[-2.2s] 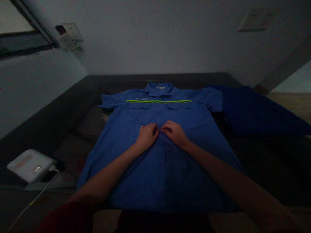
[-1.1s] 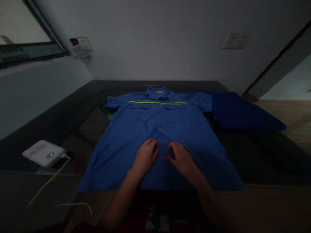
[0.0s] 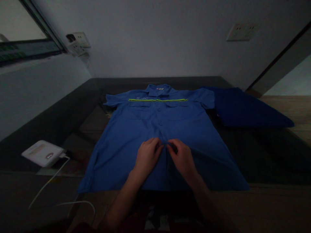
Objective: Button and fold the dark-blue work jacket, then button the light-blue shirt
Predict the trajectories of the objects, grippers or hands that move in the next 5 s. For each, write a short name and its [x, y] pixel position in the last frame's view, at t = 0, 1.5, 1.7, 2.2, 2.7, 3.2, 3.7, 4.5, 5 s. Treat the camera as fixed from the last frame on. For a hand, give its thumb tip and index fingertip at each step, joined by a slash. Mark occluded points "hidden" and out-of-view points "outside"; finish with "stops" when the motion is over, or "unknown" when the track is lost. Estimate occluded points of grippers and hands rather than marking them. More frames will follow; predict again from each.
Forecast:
left hand: [162, 146]/[160, 148] [159, 147]/[160, 147] [159, 147]/[161, 144] [159, 146]/[157, 140] [159, 147]/[159, 141] [159, 142]/[159, 148] [158, 142]/[159, 146] [162, 146]/[159, 150] [162, 146]/[160, 147]
right hand: [168, 145]/[166, 143] [165, 146]/[161, 145] [164, 146]/[163, 147] [163, 146]/[163, 148] [163, 144]/[163, 147] [163, 141]/[162, 144] [163, 141]/[161, 141] [165, 139]/[165, 143] [165, 139]/[165, 143]

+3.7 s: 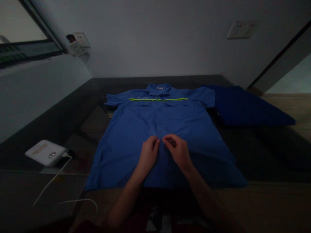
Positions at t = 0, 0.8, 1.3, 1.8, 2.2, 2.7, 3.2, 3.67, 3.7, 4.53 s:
left hand: [159, 140]/[160, 145] [163, 145]/[159, 148] [163, 145]/[160, 146] [161, 143]/[160, 146] [161, 142]/[161, 147] [161, 143]/[161, 149] [160, 153]/[157, 162] [163, 178]/[163, 173] [163, 178]/[164, 173] [166, 175]/[166, 178]
right hand: [163, 140]/[162, 140] [165, 138]/[166, 142] [166, 138]/[165, 142] [167, 139]/[164, 140] [170, 147]/[164, 143] [169, 174]/[169, 163] [172, 172]/[171, 173] [174, 176]/[170, 172] [173, 176]/[170, 173] [179, 166]/[174, 165]

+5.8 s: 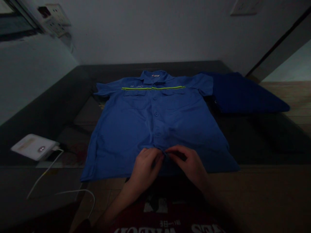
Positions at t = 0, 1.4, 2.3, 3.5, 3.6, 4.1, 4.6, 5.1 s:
light-blue short-sleeved shirt with yellow stripe: [156, 117] [156, 117] [156, 117] [156, 117] [156, 117] [156, 118] [156, 118] [158, 102]
left hand: [161, 156]/[161, 160] [159, 150]/[156, 160] [161, 153]/[157, 161] [160, 155]/[161, 160] [160, 156]/[160, 161] [95, 174]/[101, 159] [83, 153]/[89, 144] unknown
right hand: [169, 153]/[165, 154] [163, 154]/[162, 156] [164, 148]/[168, 154] [168, 150]/[167, 152] [171, 151]/[170, 152] [230, 167]/[225, 152] [235, 145]/[230, 132] [266, 117]/[254, 107]

